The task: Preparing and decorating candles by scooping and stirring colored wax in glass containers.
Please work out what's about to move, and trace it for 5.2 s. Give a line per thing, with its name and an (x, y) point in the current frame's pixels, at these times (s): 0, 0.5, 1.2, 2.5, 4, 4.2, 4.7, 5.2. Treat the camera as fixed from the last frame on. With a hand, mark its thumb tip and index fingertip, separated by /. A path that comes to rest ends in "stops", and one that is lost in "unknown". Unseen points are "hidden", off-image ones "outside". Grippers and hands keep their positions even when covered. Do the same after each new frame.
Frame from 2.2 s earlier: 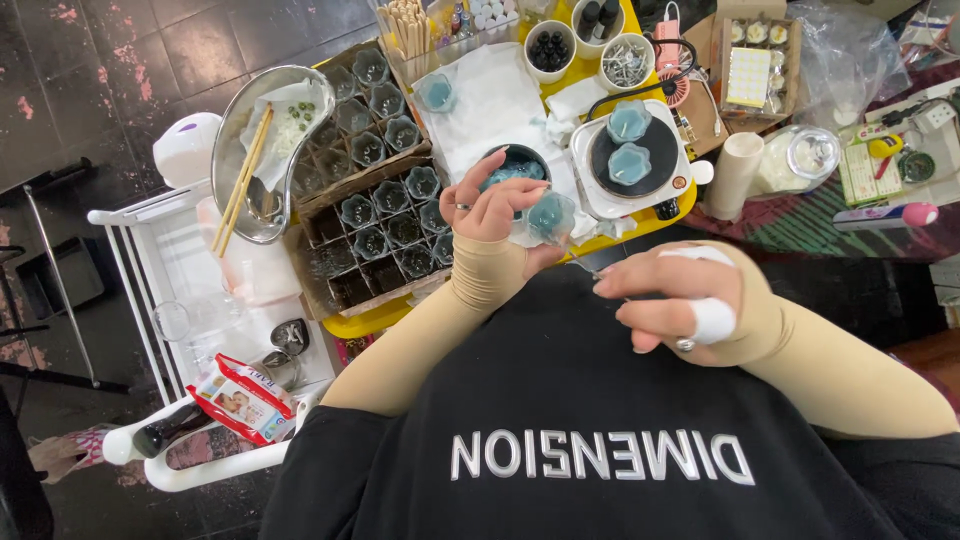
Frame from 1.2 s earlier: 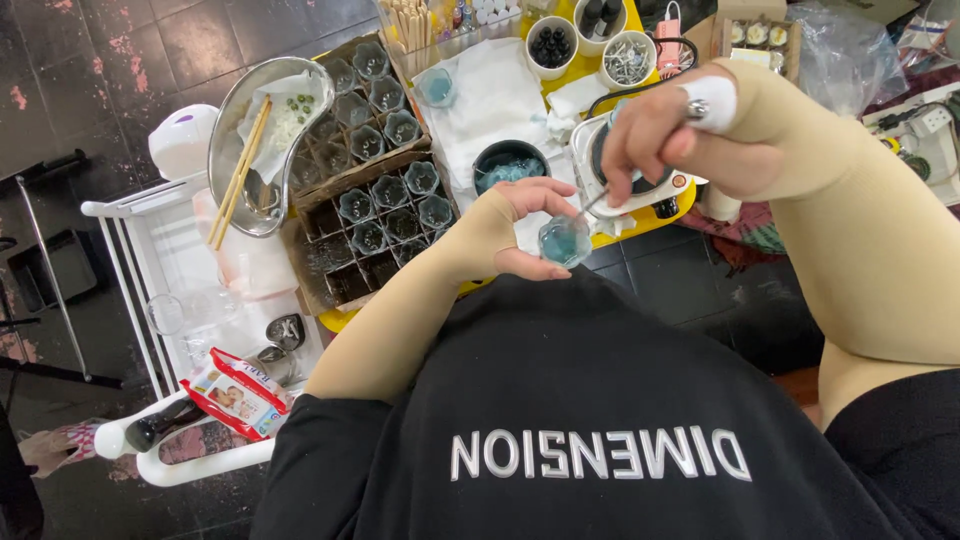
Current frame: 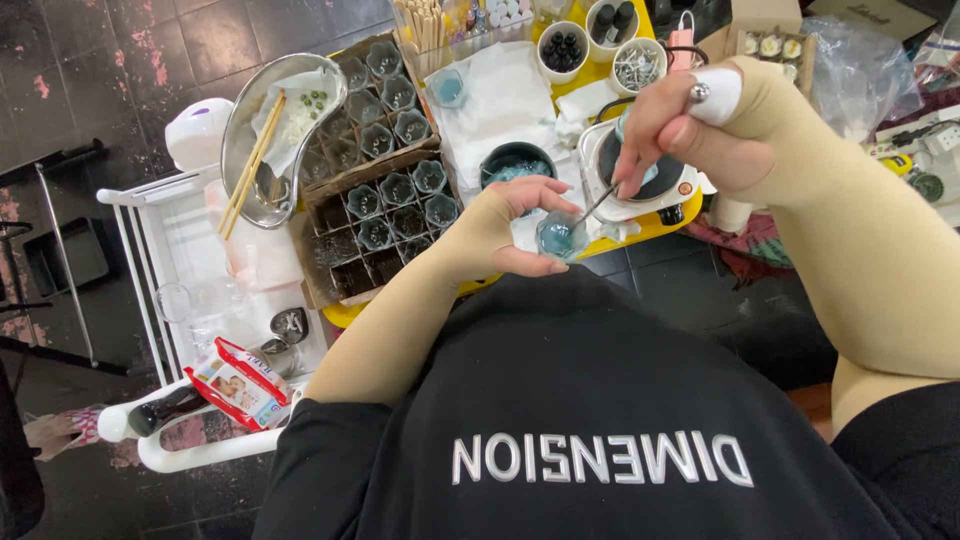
scalloped glass candle cup: (559, 235) (555, 227) (549, 220) (553, 208) (557, 210) (559, 213) (560, 212) (511, 191)
long thin metal spoon: (618, 183) (629, 180) (642, 200) (631, 249) (632, 227) (685, 184) (699, 193) (662, 199)
left hand: (556, 270)/(571, 217) (554, 265)/(561, 205) (560, 253)/(552, 199) (557, 236)/(547, 188) (569, 240)/(554, 192) (573, 237)/(556, 192) (574, 233)/(559, 192) (530, 216)/(502, 173)
right hand: (667, 133)/(647, 147) (679, 144)/(673, 167) (708, 178)/(688, 198) (690, 286)/(676, 267) (667, 265)/(656, 264) (787, 170)/(748, 182) (774, 175)/(747, 194) (728, 191)/(729, 185)

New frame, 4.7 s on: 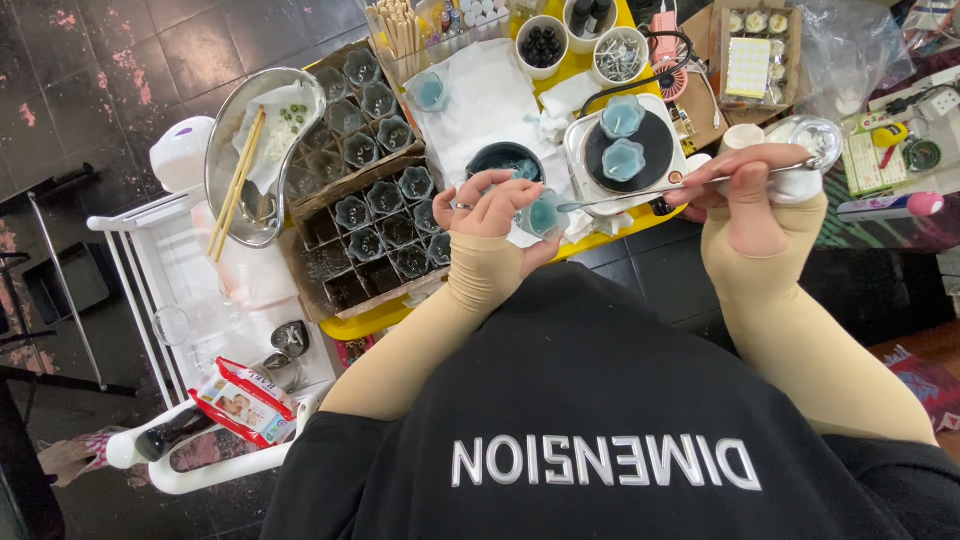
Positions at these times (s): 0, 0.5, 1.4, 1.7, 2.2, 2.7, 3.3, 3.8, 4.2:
scalloped glass candle cup: (542, 214) (491, 195) (466, 205) (469, 209) (500, 210) (506, 198) stops
long thin metal spoon: (678, 187) (646, 193) (626, 217) (659, 221) (619, 207) (534, 227) (530, 239) (541, 220) (552, 233)
left hand: (558, 234)/(539, 195) (512, 220)/(481, 179) (485, 230)/(453, 185) (490, 235)/(458, 189) (506, 240)/(499, 191) (510, 231)/(502, 178) stops
right hand: (752, 166)/(727, 186) (712, 181)/(714, 175) (672, 226)/(687, 232) (711, 230)/(727, 236) (653, 206)/(681, 215) (527, 284)/(542, 261) (532, 288)/(529, 264) (558, 244)/(562, 250) (565, 255)/(570, 253)

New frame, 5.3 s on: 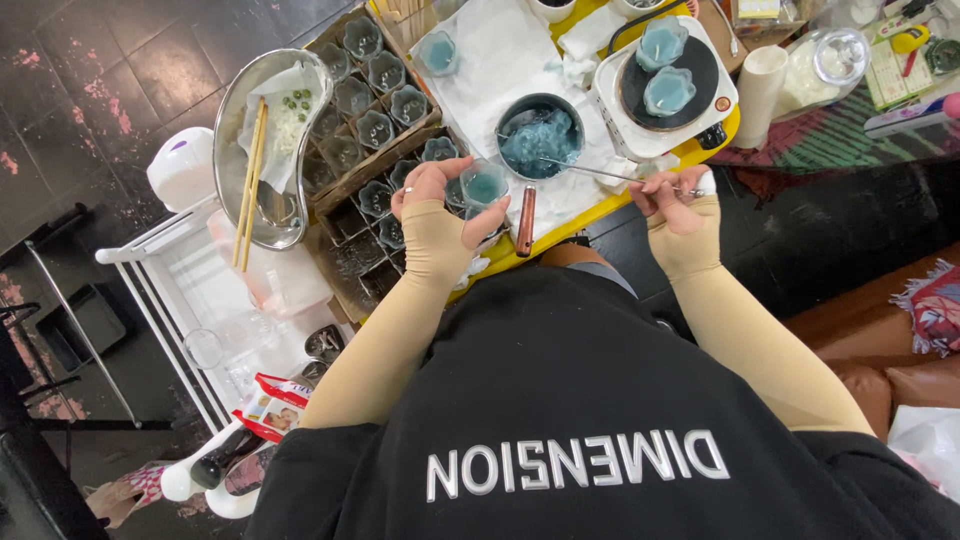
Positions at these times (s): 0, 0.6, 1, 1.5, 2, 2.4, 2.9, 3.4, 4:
scalloped glass candle cup: (483, 185) (496, 192) (522, 198) (551, 169) (560, 169) (560, 169) (561, 177) stops
long thin metal spoon: (618, 177) (679, 163) (661, 230) (607, 240) (654, 182) (661, 138) (653, 120) (654, 128) (662, 125)
left hand: (505, 207)/(472, 167) (510, 215)/(486, 172) (533, 220)/(519, 178) (567, 185)/(539, 149) (571, 188)/(554, 152) (573, 196)/(554, 153) stops
right hand: (662, 185)/(682, 187) (749, 168)/(761, 156) (759, 284)/(728, 259) (641, 307)/(647, 289) (725, 206)/(710, 201) (734, 116)/(712, 123) (735, 80)/(709, 90) (732, 85)/(712, 102) (742, 92)/(722, 101)

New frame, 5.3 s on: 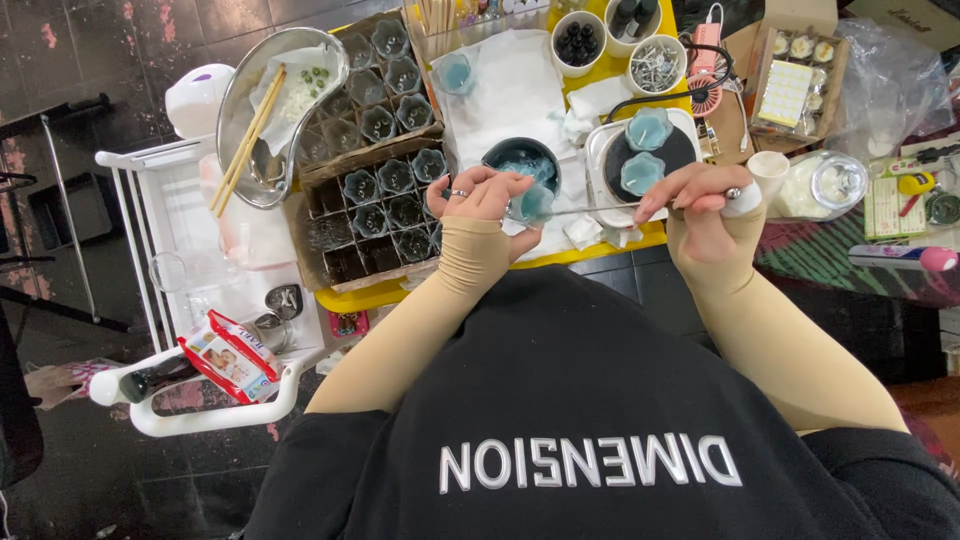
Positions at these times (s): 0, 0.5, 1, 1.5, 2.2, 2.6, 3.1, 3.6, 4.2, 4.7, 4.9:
long thin metal spoon: (633, 206) (631, 187) (629, 192) (625, 206) (621, 226) (626, 205) (620, 201) (627, 187) (610, 193) (614, 166) (602, 166)
left hand: (534, 232)/(526, 187) (534, 234)/(526, 188) (538, 229)/(524, 185) (538, 226)/(521, 185) (540, 231)/(526, 187) (542, 241)/(531, 193) (546, 252)/(538, 206) (544, 248)/(537, 201) (530, 226)/(529, 179) (532, 217)/(530, 171) (518, 205)/(519, 156)
right hand: (708, 206)/(692, 195) (708, 180)/(692, 181) (699, 192)/(687, 183) (689, 221)/(673, 210) (681, 243)/(666, 233) (694, 206)/(674, 202) (674, 197)/(658, 205) (707, 173)/(682, 175) (679, 179)/(655, 185) (686, 159)/(662, 160) (666, 161)/(645, 165)

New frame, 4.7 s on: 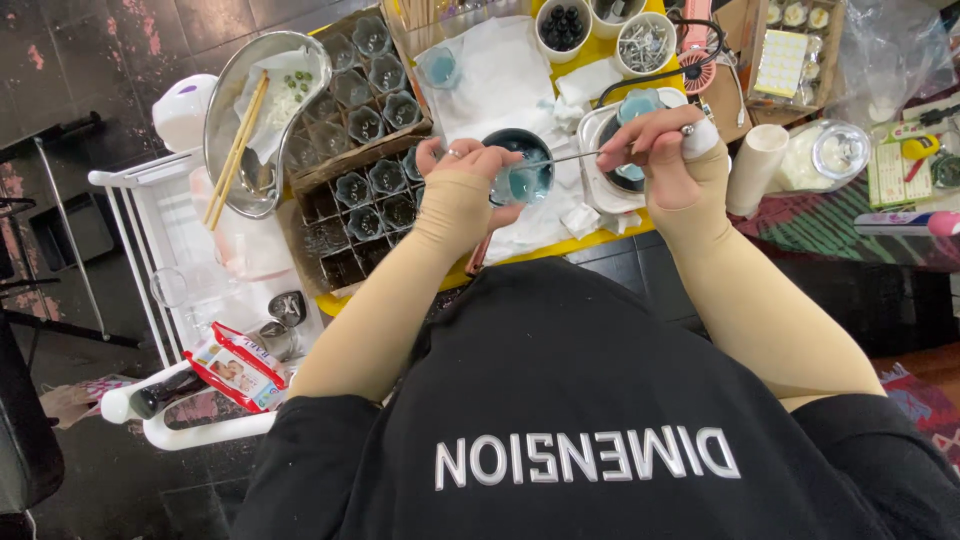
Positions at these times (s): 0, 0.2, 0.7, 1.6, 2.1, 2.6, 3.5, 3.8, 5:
scalloped glass candle cup: (514, 183) hidden hidden hidden hidden hidden (403, 206) (335, 249) (365, 243)
long thin metal spoon: (597, 153) (585, 153) (585, 162) (586, 165) (584, 168) (587, 174) (570, 168) (565, 173) (544, 186)
left hand: (521, 209)/(515, 162) (507, 197)/(504, 147) (486, 147)/(483, 147) (492, 151)/(495, 148) (482, 151)/(490, 142) (494, 146)/(496, 141) (428, 232)/(403, 194) (358, 253)/(321, 235) (383, 231)/(336, 209)
right hand: (670, 141)/(646, 143) (650, 144)/(630, 149) (640, 174)/(622, 171) (635, 176)/(622, 181) (632, 176)/(619, 184) (625, 178)/(616, 188) (613, 170)/(601, 175) (610, 173)/(600, 176) (578, 195)/(570, 201)

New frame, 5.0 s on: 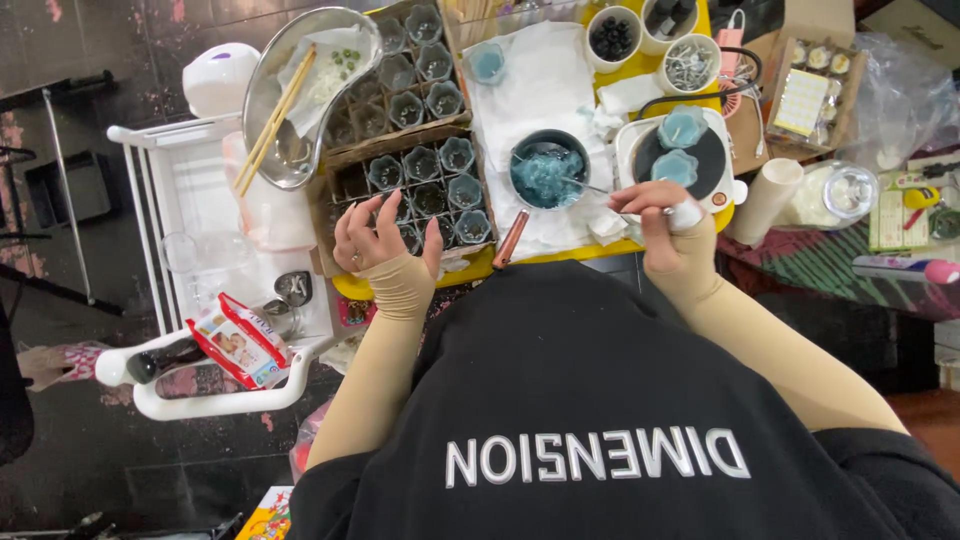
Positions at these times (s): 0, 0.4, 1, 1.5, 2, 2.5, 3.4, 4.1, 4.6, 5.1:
long thin metal spoon: (607, 193) (669, 185) (699, 206) (690, 202) (677, 212) (687, 207) (798, 219) (738, 186) (749, 182) (727, 193)
scalloped glass cup of blue wax: (486, 63) (486, 63) (494, 76) (542, 81) (775, 145) (736, 159) (749, 160) (749, 160) hidden hidden
left hand: (432, 220)/(392, 193) (505, 190)/(484, 156) (507, 101)/(479, 66) (552, 112)/(532, 41) (733, 170)/(821, 102) (700, 177)/(779, 123) (694, 119)/(712, 39) (673, 216)/(671, 165) (685, 225)/(674, 177) (690, 223)/(662, 185)
right hand: (642, 205)/(631, 211) (745, 207)/(720, 206) (802, 216)/(769, 216) (763, 219)/(736, 219) (715, 232)/(699, 238) (725, 229)/(708, 234) (875, 244)/(840, 234) (746, 183)/(738, 187) (754, 171)/(750, 180) (721, 197)/(729, 194)

